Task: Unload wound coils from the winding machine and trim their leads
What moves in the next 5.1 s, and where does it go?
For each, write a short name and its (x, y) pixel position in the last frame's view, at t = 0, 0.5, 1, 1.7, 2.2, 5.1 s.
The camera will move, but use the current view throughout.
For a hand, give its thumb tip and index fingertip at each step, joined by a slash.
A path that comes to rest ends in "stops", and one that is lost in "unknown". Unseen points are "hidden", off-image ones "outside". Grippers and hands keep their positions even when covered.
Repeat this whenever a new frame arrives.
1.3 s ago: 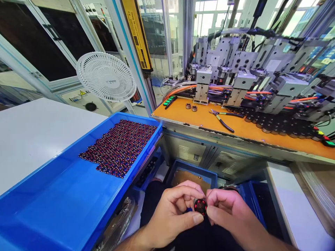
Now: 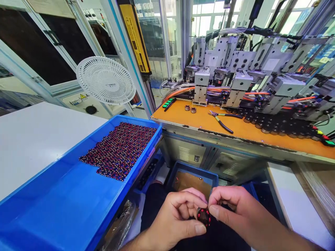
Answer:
wound coil with red tips: (204, 217) (204, 223) (204, 227) (200, 228) (199, 221) (205, 215)
left hand: (207, 238)/(208, 212) outside/(209, 214) outside/(210, 220) outside/(204, 221) (206, 250)/(203, 211) (187, 211)/(202, 199)
right hand: (206, 208)/(212, 218) (212, 219)/(219, 233) (212, 227)/(218, 241) (209, 233)/(212, 234) (212, 217)/(209, 223) (214, 213)/(215, 222)

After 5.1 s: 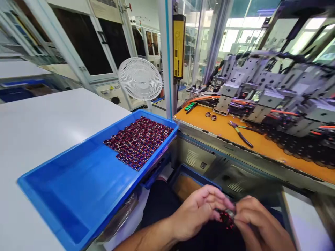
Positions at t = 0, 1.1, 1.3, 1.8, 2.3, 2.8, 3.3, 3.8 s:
wound coil with red tips: (227, 218) (226, 204) (228, 206) (236, 205) (234, 210) (222, 203) (223, 209) (215, 197)
left hand: (213, 209)/(223, 203) (227, 219)/(224, 204) (230, 223)/(229, 210) (222, 205)/(223, 192) (234, 222)/(243, 207) (224, 211)/(232, 204) (225, 218)/(234, 213) (213, 206)/(223, 203)
right hand: (236, 219)/(235, 227) (239, 218)/(234, 227) (245, 217)/(224, 210) (240, 205)/(240, 204) (247, 227)/(244, 221) (260, 207)/(259, 214) (235, 210)/(237, 226) (237, 133)/(242, 127)

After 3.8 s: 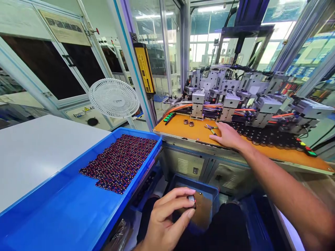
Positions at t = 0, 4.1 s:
yellow and black cutting pliers: (214, 130) (214, 207)
left hand: (191, 211)/(197, 206) (188, 211)/(177, 189)
right hand: (212, 134)/(216, 127) (220, 234)/(209, 205)

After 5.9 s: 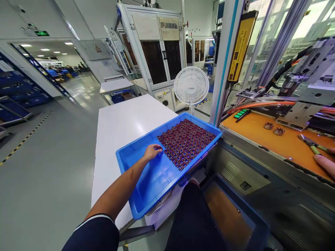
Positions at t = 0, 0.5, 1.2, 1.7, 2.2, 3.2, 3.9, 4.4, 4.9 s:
wound coil with copper tips: (269, 125) (269, 125) (269, 125) (256, 123) (259, 177) outside outside outside outside
yellow and black cutting pliers: hidden (317, 149) (316, 150) (311, 149) (328, 153) stops
left hand: (161, 143)/(161, 144) (165, 146)/(164, 145) (248, 133)/(247, 126) (266, 117)/(260, 113) (272, 189)/(265, 162) outside/(293, 232) outside/(299, 236) outside outside

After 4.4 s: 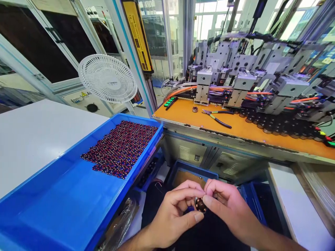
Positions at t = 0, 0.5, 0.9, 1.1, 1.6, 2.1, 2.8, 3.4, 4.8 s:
wound coil with copper tips: (200, 204) (199, 203) (204, 213) (202, 211) (203, 212) (202, 218) (201, 220) (201, 226) (208, 215)
left hand: (204, 220)/(207, 198) (200, 214)/(205, 195) (205, 225)/(208, 208) (202, 227)/(206, 206) (205, 225)/(208, 204) (200, 234)/(203, 206) (201, 244)/(205, 210) outside/(206, 221) (186, 240)/(200, 203)
right hand: (203, 196)/(211, 205) (205, 200)/(213, 213) (198, 208)/(199, 201) (196, 186)/(204, 196) (205, 207)/(211, 213) (208, 209)/(214, 223) (210, 219)/(215, 232) (209, 229)/(211, 231) (217, 215)/(218, 226)

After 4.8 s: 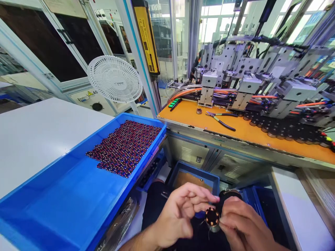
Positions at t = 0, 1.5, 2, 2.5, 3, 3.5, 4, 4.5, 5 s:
wound coil with copper tips: (212, 217) (215, 216) (212, 204) (214, 199) (215, 201) (214, 198) (223, 194) (217, 194) (211, 193)
left hand: (193, 239)/(205, 204) (201, 207)/(213, 204) (209, 230)/(198, 210) (215, 213)/(210, 200) (219, 215)/(209, 188) (218, 214)/(213, 197) (203, 196)/(197, 173) (219, 204)/(227, 189) (212, 199)/(219, 190)
right hand: (222, 217)/(223, 228) (225, 216)/(226, 223) (227, 203)/(224, 207) (232, 205)/(230, 212) (229, 204)/(227, 213) (219, 208)/(215, 205) (228, 194)/(227, 191) (226, 209)/(224, 200) (236, 196)/(236, 201)

